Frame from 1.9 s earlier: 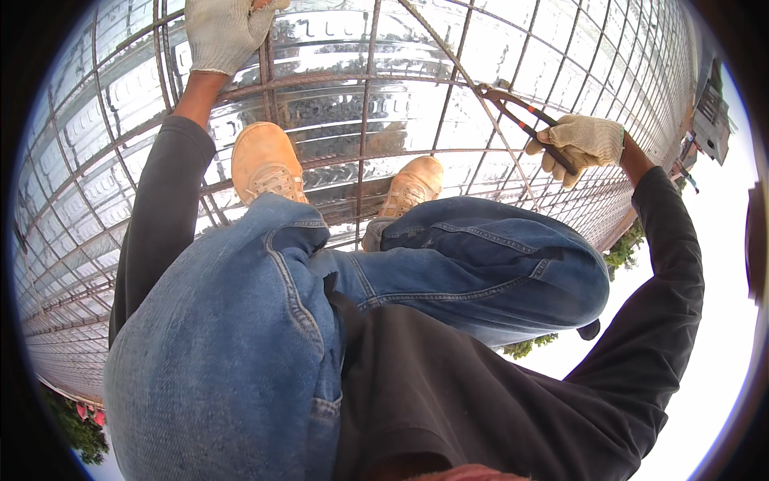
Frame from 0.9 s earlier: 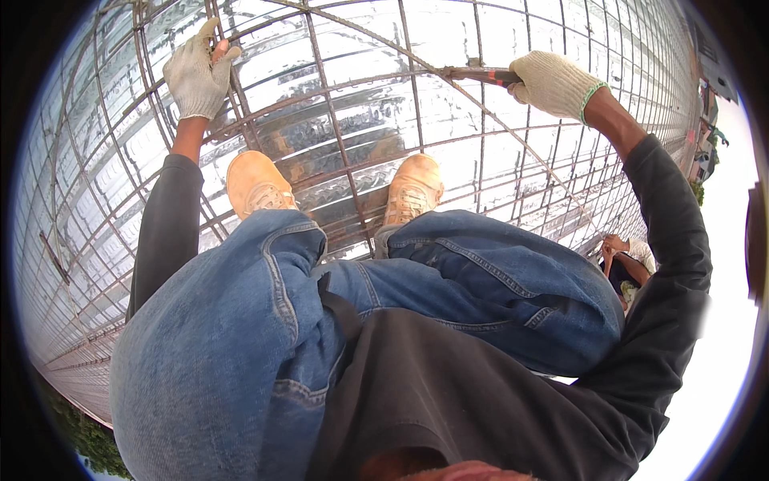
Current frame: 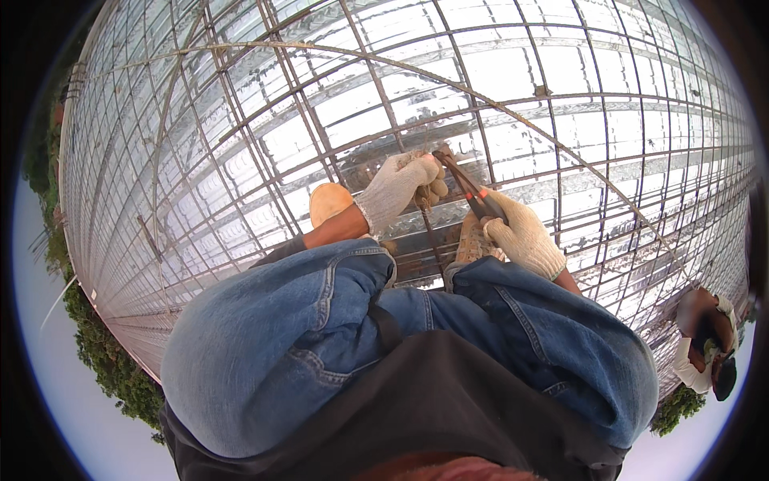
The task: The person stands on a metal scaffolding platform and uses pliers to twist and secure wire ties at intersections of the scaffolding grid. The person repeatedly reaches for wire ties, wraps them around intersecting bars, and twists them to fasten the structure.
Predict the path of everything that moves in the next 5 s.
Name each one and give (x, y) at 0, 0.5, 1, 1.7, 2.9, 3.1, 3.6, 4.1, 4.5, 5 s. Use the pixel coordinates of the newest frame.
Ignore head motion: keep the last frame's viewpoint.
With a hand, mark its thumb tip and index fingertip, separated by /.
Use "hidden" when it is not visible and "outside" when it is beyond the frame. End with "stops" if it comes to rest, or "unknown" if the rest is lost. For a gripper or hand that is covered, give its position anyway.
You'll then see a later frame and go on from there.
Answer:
pliers with orange and black handles: (472, 190) (492, 157) (480, 146) stops
left hand: (432, 159)/(440, 175) (404, 130)/(420, 134) (400, 127)/(431, 132) (418, 138)/(446, 142) (397, 122)/(416, 126) (410, 124)/(431, 124) (425, 124)/(456, 121) (430, 123)/(456, 131) (424, 122)/(455, 126) (436, 133)/(454, 132)
right hand: (492, 225)/(483, 191) (499, 196)/(498, 160) (487, 177)/(498, 136) (450, 160)/(441, 162) (420, 188)/(412, 169) (428, 167)/(424, 162) (450, 143)/(440, 151) (446, 162)/(442, 167) (472, 147)/(470, 140) (451, 151)/(436, 166)

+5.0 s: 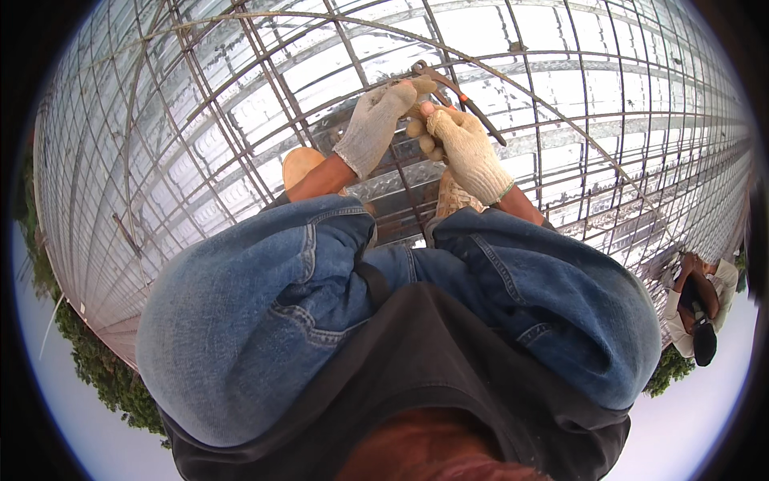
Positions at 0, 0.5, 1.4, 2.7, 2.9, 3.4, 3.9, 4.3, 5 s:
thin metal tie wire: (417, 102) (421, 103) (453, 63) (435, 52) (440, 53) (450, 56) (452, 46) (451, 54) (448, 60)
left hand: (410, 87)/(429, 88) (411, 84)/(438, 92) (404, 58)/(401, 51) (426, 60)/(417, 56) (432, 70)/(425, 61) (445, 72)/(442, 59) (448, 53)/(444, 52) (448, 48)/(447, 45) (444, 44)/(443, 45)
right hand: (426, 106)/(411, 123) (432, 117)/(427, 106) (503, 52)/(500, 41) (454, 48)/(448, 48) (456, 45)/(449, 44) (458, 46)/(448, 53) (459, 44)/(454, 28) (458, 61)/(459, 35) (453, 64)/(453, 44)

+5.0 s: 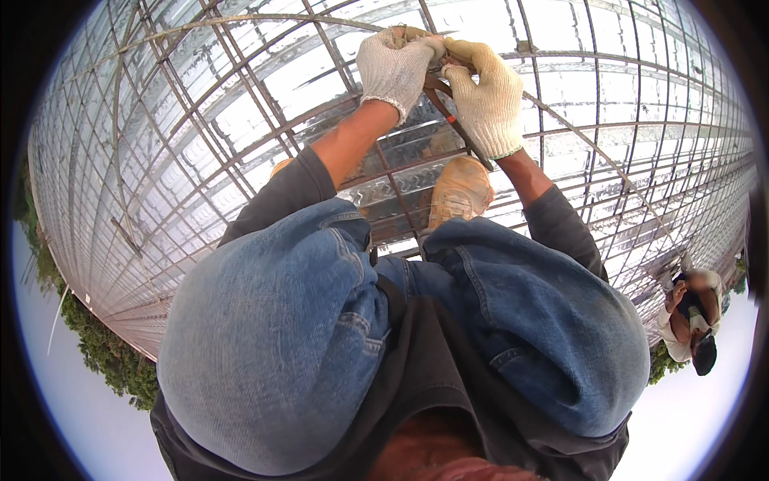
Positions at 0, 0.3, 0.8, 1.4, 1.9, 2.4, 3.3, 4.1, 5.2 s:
pliers with orange and black handles: (452, 119) (452, 119) (452, 119) (452, 119) (452, 119) (452, 119) (452, 119) (449, 111) (514, 78)
thin metal tie wire: (442, 61) (436, 48) (448, 49) (441, 48) (446, 49) (447, 45) (441, 49) (451, 51) (471, 57)
left hand: (438, 43)/(437, 43) (436, 42)/(433, 46) (439, 59)/(428, 46) (443, 59)/(418, 50) (456, 62)/(429, 43) (447, 39)/(428, 38) (440, 36)/(430, 40) (271, 6)/(262, 8) (224, 73)/(213, 78)
right hand: (447, 65)/(449, 42) (433, 92)/(437, 54) (467, 56)/(456, 42) (459, 43)/(450, 41) (456, 49)/(459, 40) (461, 44)/(454, 39) (446, 82)/(454, 59) (458, 143)/(468, 92) (557, 104)/(543, 86)

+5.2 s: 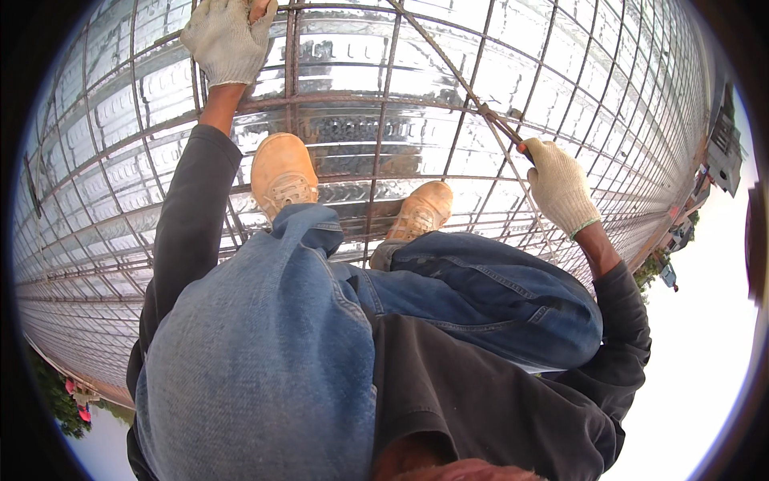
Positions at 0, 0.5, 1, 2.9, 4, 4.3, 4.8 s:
pliers with orange and black handles: (517, 141) (516, 141) (515, 127) (514, 141) (533, 120) stops
right hand: (535, 167)/(528, 151) (538, 168)/(528, 151) (538, 159)/(526, 147) (531, 188)/(535, 151) (561, 137)/(561, 127) (561, 133)/(560, 118) (559, 156)/(552, 160)

